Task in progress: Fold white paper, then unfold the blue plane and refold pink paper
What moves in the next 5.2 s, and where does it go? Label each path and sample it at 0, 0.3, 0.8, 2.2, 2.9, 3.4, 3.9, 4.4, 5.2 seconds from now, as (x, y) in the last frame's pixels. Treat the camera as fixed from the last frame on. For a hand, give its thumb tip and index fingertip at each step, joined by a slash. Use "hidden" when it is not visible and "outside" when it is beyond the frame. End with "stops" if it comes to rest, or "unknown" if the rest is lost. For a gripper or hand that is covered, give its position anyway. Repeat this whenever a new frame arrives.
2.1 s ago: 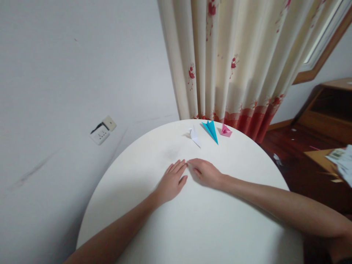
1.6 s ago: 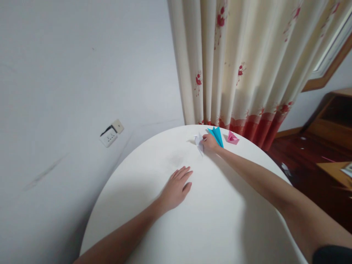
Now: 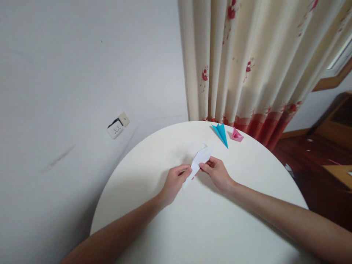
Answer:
white origami paper: (199, 161) (195, 161) (196, 162) (192, 169) (196, 162) (195, 159) (195, 164) (193, 171) (194, 167)
left hand: (193, 169)/(197, 170) (194, 172)/(193, 174) (195, 176)/(192, 168) (192, 169)/(188, 170) (198, 175)/(193, 173) (194, 169)/(192, 168) (197, 175)/(194, 168) (191, 170)/(191, 174) (190, 168)/(188, 175)
right hand: (199, 164)/(198, 162) (199, 163)/(200, 161) (196, 168)/(200, 168) (196, 170)/(199, 171) (197, 166)/(202, 167) (198, 163)/(201, 155) (198, 165)/(201, 156) (196, 168)/(199, 169) (197, 168)/(201, 165)

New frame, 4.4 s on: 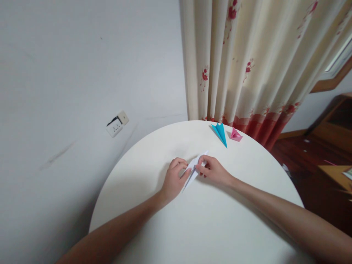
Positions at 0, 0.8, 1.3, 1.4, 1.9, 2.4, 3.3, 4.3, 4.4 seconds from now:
left hand: (190, 168)/(190, 172) (189, 166)/(187, 173) (197, 172)/(193, 165) (196, 171)/(194, 166) (190, 164)/(195, 173) (196, 173)/(193, 168) (192, 170)/(187, 159) (194, 174)/(191, 167) (192, 171)/(190, 167)
right hand: (195, 166)/(198, 167) (196, 166)/(200, 163) (194, 169)/(202, 173) (194, 169)/(201, 174) (193, 168)/(199, 176) (199, 160)/(198, 171) (197, 164)/(200, 171) (196, 167)/(203, 170) (196, 168)/(203, 171)

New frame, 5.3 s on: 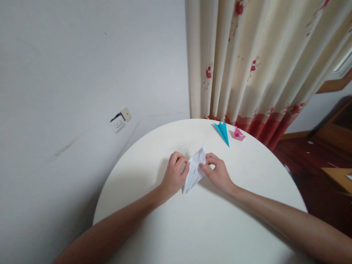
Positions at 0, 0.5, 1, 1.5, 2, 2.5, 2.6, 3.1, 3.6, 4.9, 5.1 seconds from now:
white origami paper: (195, 168) (195, 167) (191, 167) (196, 167) (198, 161) (185, 154) (181, 151) (189, 155) (197, 159) (195, 157) (196, 161)
left hand: (188, 163)/(190, 166) (186, 164)/(187, 160) (185, 165)/(187, 156) (186, 168)/(189, 155) (184, 160)/(185, 149) (186, 161)/(186, 157) (185, 160)/(184, 157) (186, 163)/(184, 164) (194, 168)/(195, 163) (184, 159)/(190, 153) (183, 159)/(189, 152)
right hand: (201, 164)/(203, 170) (205, 160)/(204, 155) (190, 184)/(195, 178) (212, 163)/(207, 161) (216, 156)/(213, 158) (213, 149)/(211, 146) (207, 157)/(207, 150) (202, 160)/(202, 165) (201, 159)/(203, 164) (205, 160)/(204, 154) (203, 160)/(202, 161)

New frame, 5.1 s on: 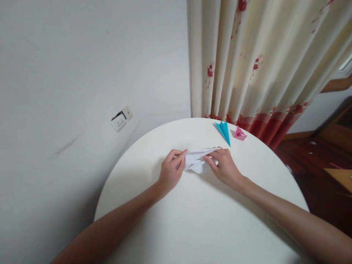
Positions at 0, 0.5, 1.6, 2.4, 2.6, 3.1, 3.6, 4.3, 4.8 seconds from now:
white origami paper: (196, 160) (193, 161) (191, 159) (202, 157) (202, 156) (200, 155) (199, 143) (204, 187) (204, 174)
left hand: (184, 158)/(189, 151) (182, 155)/(186, 152) (184, 157)/(183, 158) (184, 157)/(184, 156) (184, 158)/(184, 156) (183, 154)/(184, 160) (178, 149)/(180, 153) (206, 182)/(210, 167) (201, 165)/(198, 152)
right hand: (203, 159)/(203, 161) (203, 164)/(204, 167) (199, 171)/(200, 176) (209, 152)/(208, 152) (213, 148)/(212, 148) (214, 149)/(218, 153) (222, 142)/(219, 142) (218, 173)/(207, 171) (211, 163)/(217, 150)

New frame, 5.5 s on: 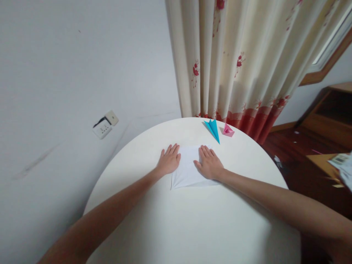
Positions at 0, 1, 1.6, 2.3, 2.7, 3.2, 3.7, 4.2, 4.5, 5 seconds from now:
white origami paper: (191, 168) (195, 166) (195, 164) (195, 167) (195, 162) (191, 136) stops
left hand: (179, 154)/(180, 146) (193, 165)/(195, 153) (193, 169)/(197, 158) (175, 192)/(185, 180) (195, 199)/(200, 179) (194, 153)/(196, 144) (192, 150)/(193, 142) stops
right hand: (196, 161)/(200, 149) (194, 172)/(198, 156) (196, 173)/(198, 156) (221, 182)/(211, 169) (201, 196)/(200, 173) (196, 149)/(197, 141) (198, 148)/(198, 142) (207, 142)/(205, 139) (213, 140)/(213, 136) (213, 141)/(214, 140)

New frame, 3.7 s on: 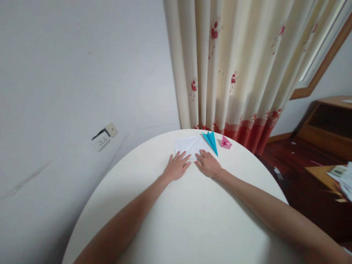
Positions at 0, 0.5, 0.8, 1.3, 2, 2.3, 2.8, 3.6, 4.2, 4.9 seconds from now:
white origami paper: (190, 149) (190, 148) (190, 148) (190, 148) (190, 149) (180, 151) (133, 171) (129, 175) stops
blue paper plane: (211, 141) (211, 141) (211, 139) (212, 140) (207, 139) (200, 136) (185, 147) (181, 196) (184, 194) (182, 185)
left hand: (190, 163)/(191, 155) (190, 163)/(191, 155) (188, 162)/(189, 157) (188, 163)/(189, 157) (188, 164)/(190, 157) (176, 169)/(178, 160) (116, 189)/(122, 179) (188, 187)/(183, 165) (190, 194)/(180, 165) (174, 174)/(176, 166)
right hand: (196, 161)/(196, 155) (205, 155)/(204, 151) (212, 153)/(212, 149) (211, 153)/(212, 153) (208, 153)/(208, 150) (204, 152)/(202, 145) (200, 152)/(198, 151) (184, 179)/(187, 183) (185, 176)/(191, 177) (192, 171)/(191, 163)

